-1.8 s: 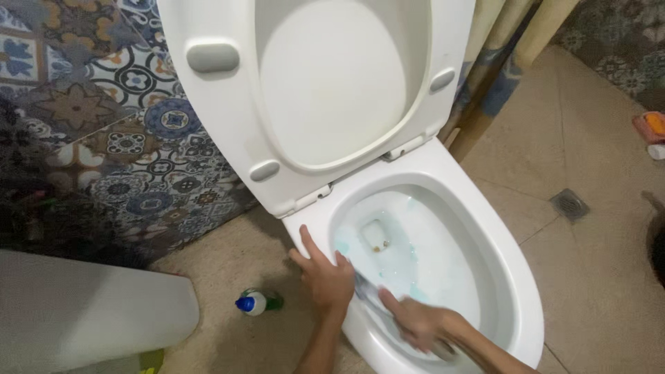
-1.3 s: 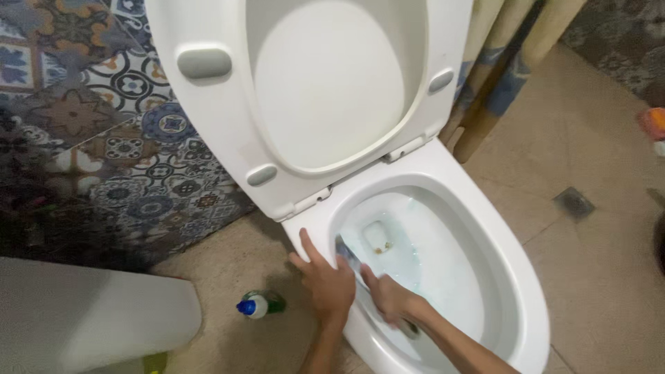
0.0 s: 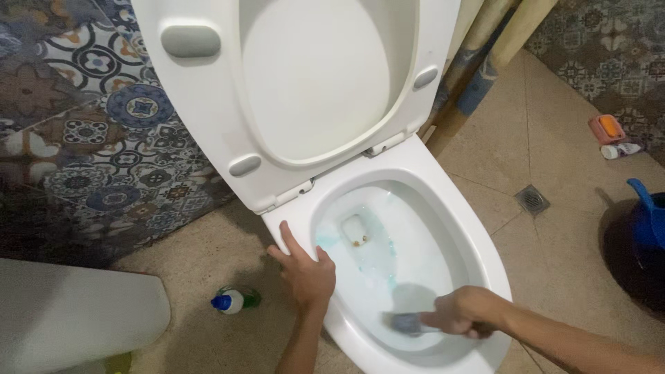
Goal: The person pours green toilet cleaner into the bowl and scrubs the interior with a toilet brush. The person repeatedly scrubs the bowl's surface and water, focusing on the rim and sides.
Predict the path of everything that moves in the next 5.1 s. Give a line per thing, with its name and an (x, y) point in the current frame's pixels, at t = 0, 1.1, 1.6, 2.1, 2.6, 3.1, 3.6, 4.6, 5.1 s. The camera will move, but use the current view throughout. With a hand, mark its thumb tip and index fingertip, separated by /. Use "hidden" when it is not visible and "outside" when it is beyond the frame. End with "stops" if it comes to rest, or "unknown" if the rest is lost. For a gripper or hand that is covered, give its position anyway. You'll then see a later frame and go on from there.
gray-handled toilet brush: (432, 323) (398, 311) (353, 260) (350, 230) (341, 255) (355, 226) (339, 268) (377, 294) (352, 281)
right hand: (423, 320)/(461, 333) (396, 297)/(407, 328) (360, 240)/(347, 268) (366, 221)/(343, 236) (346, 241)/(337, 272) (367, 208)/(348, 233) (331, 248)/(346, 279) (352, 279)/(364, 293) (341, 270)/(362, 304)

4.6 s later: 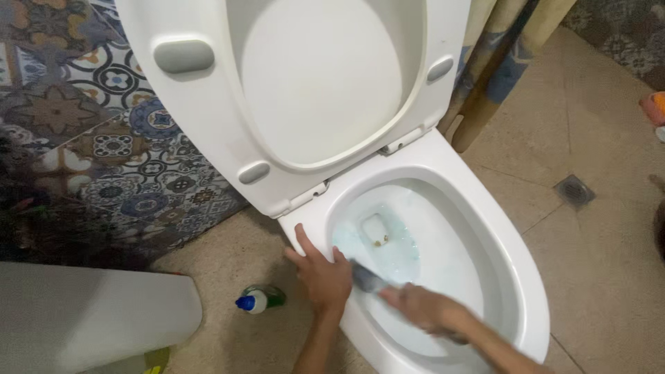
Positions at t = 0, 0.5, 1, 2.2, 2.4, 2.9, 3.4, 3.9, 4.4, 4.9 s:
gray-handled toilet brush: (399, 299) (373, 285) (370, 267) (371, 277) (368, 272) (375, 272) (396, 284) (405, 303) (379, 285) (376, 279)
right hand: (373, 284)/(387, 298) (362, 275)/(384, 310) (357, 260)/(374, 284) (356, 264)/(378, 297) (353, 256)/(370, 288) (359, 261)/(387, 287) (383, 276)/(403, 301) (389, 290)/(418, 322) (373, 279)/(386, 297) (364, 267)/(386, 301)

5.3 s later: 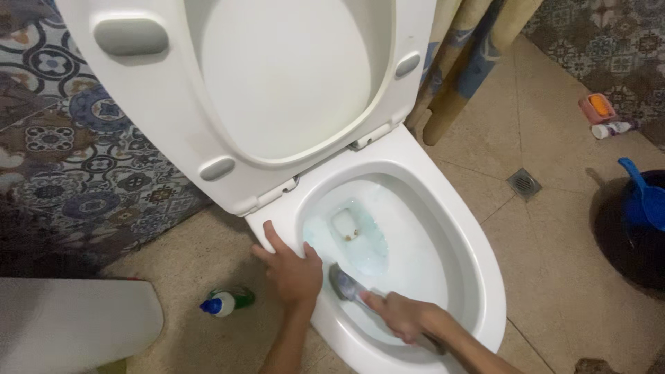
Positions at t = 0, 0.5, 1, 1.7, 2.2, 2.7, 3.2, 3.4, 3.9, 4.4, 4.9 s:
gray-handled toilet brush: (378, 305) (346, 277) (355, 277) (364, 282) (374, 296) (383, 297) (344, 286) (372, 302) (332, 281) (342, 276) (382, 306)
right hand: (362, 293)/(389, 323) (345, 281)/(334, 271) (340, 264)/(368, 304) (355, 286)/(357, 287) (358, 285)/(387, 319) (372, 289)/(394, 310) (343, 273)/(340, 296) (366, 286)/(373, 319) (333, 281)/(326, 277) (342, 260)/(346, 288) (376, 292)/(388, 320)

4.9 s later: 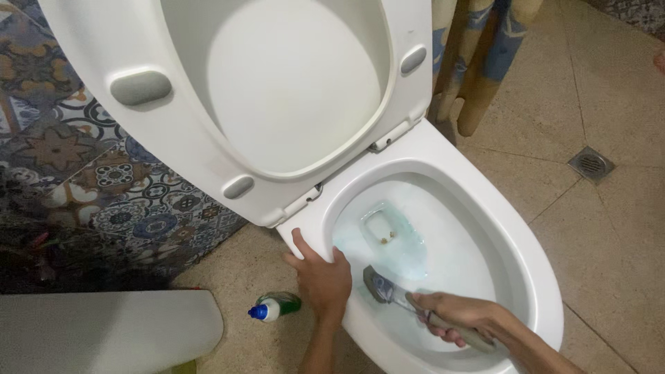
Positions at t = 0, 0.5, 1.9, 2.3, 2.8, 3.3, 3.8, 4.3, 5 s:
gray-handled toilet brush: (422, 309) (377, 287) (370, 257) (394, 268) (436, 300) (472, 307) (469, 310) (463, 300) (457, 303)
right hand: (414, 294)/(429, 324) (374, 273)/(384, 291) (364, 247)/(379, 280) (383, 256)/(411, 289) (423, 291)/(454, 307) (462, 305)/(501, 318) (456, 307)/(501, 320) (442, 297)/(480, 317) (448, 304)/(483, 320)

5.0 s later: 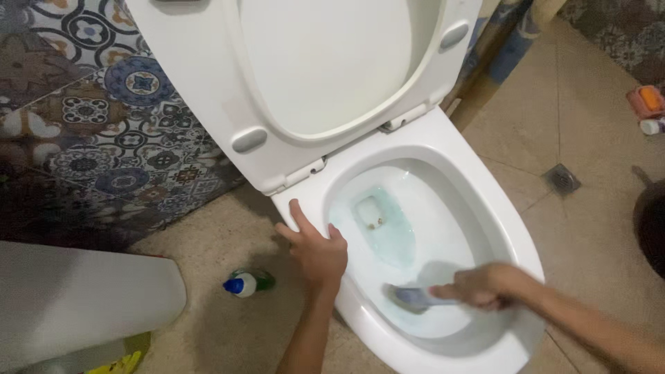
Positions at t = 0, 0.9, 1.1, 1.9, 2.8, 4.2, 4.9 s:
gray-handled toilet brush: (441, 296) (412, 292) (364, 253) (386, 205) (376, 220) (396, 217) (439, 211)
right hand: (431, 296)/(464, 314) (404, 282)/(430, 308) (369, 257)/(360, 248) (401, 191)/(375, 214) (388, 201)/(367, 230) (399, 199)/(387, 227) (431, 209)/(444, 213)

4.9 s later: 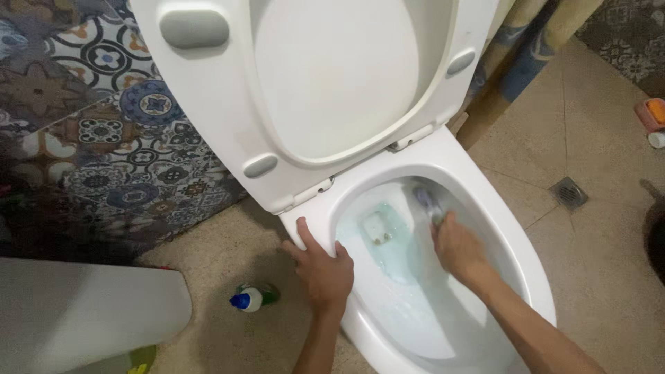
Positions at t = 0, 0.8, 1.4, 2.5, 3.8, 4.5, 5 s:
gray-handled toilet brush: (442, 226) (373, 236) (358, 254) (440, 337) (484, 343) (436, 293) (497, 289)
right hand: (433, 224)/(446, 229) (382, 221)/(367, 239) (352, 244)/(347, 265) (429, 346)/(453, 342) (467, 333)/(493, 358) (428, 284)/(448, 302) (523, 307)/(492, 288)

